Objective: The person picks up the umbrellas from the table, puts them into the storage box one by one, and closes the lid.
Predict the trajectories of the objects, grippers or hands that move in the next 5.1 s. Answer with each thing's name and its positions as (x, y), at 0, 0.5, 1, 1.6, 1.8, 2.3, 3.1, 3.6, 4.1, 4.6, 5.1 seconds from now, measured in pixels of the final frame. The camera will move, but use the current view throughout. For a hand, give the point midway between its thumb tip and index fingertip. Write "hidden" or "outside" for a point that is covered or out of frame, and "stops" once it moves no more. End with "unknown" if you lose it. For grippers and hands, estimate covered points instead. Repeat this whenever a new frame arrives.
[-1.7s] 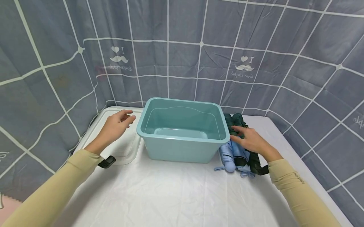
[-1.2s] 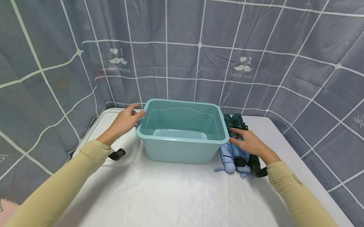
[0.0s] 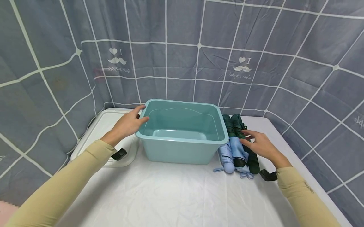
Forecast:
dark green folded umbrella: (252, 158) (252, 158) (252, 158) (250, 156) (250, 156) (250, 156) (253, 151) (253, 143) (247, 134) (241, 126) (236, 119)
right hand: (240, 136) (246, 139) (246, 145) (245, 147) (245, 147) (246, 146) (251, 141) (250, 133) (246, 124) (240, 116) (235, 108)

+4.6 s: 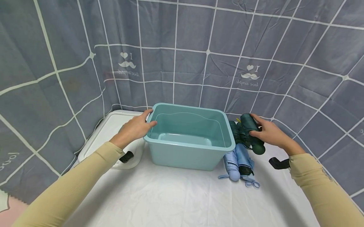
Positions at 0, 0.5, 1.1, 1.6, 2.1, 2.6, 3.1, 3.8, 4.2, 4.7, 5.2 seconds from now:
dark green folded umbrella: (253, 134) (247, 126) (235, 120) (226, 117) (212, 118) (200, 119) (188, 123) (177, 125) (173, 127) (168, 128) (165, 133)
right hand: (248, 123) (243, 114) (232, 107) (222, 106) (209, 107) (194, 110) (183, 114) (170, 119) (166, 123) (161, 125) (158, 129)

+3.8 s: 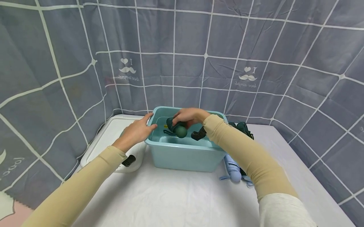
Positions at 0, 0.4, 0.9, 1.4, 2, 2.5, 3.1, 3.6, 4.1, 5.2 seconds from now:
dark green folded umbrella: (177, 127) (173, 128) (168, 130) (165, 135) (164, 138) stops
right hand: (170, 121) (165, 125) (161, 128) (158, 131) (158, 132) (160, 126) (175, 125) (189, 123) (204, 122) (234, 125)

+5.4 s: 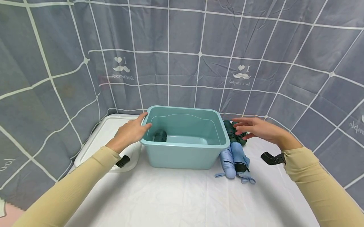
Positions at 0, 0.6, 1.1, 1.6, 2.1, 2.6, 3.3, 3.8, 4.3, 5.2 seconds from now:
light blue folded umbrella with black band: (239, 159) (239, 159) (239, 159) (239, 159) (239, 159) (239, 159) (240, 159) (240, 159) (240, 159) (247, 152)
right hand: (233, 125) (239, 131) (242, 136) (243, 142) (241, 147) (237, 149) (236, 150) (236, 150) (238, 150) (242, 141)

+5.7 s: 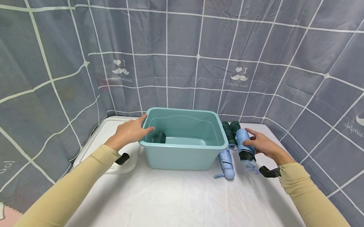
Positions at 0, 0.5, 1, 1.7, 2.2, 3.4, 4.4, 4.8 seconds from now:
light blue folded umbrella with black band: (245, 147) (245, 140) (239, 130) (223, 121) (209, 119) (185, 126) (175, 134) (173, 136)
right hand: (242, 136) (241, 128) (234, 118) (218, 108) (204, 107) (175, 116) (166, 128) (165, 132)

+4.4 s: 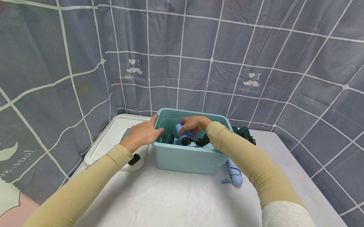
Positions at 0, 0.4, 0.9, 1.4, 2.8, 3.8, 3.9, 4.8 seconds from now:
light blue folded umbrella with black band: (185, 136) (183, 137) (181, 138) stops
right hand: (177, 129) (175, 133) (174, 139) (173, 138) (190, 129) (216, 123) (219, 123) (236, 129)

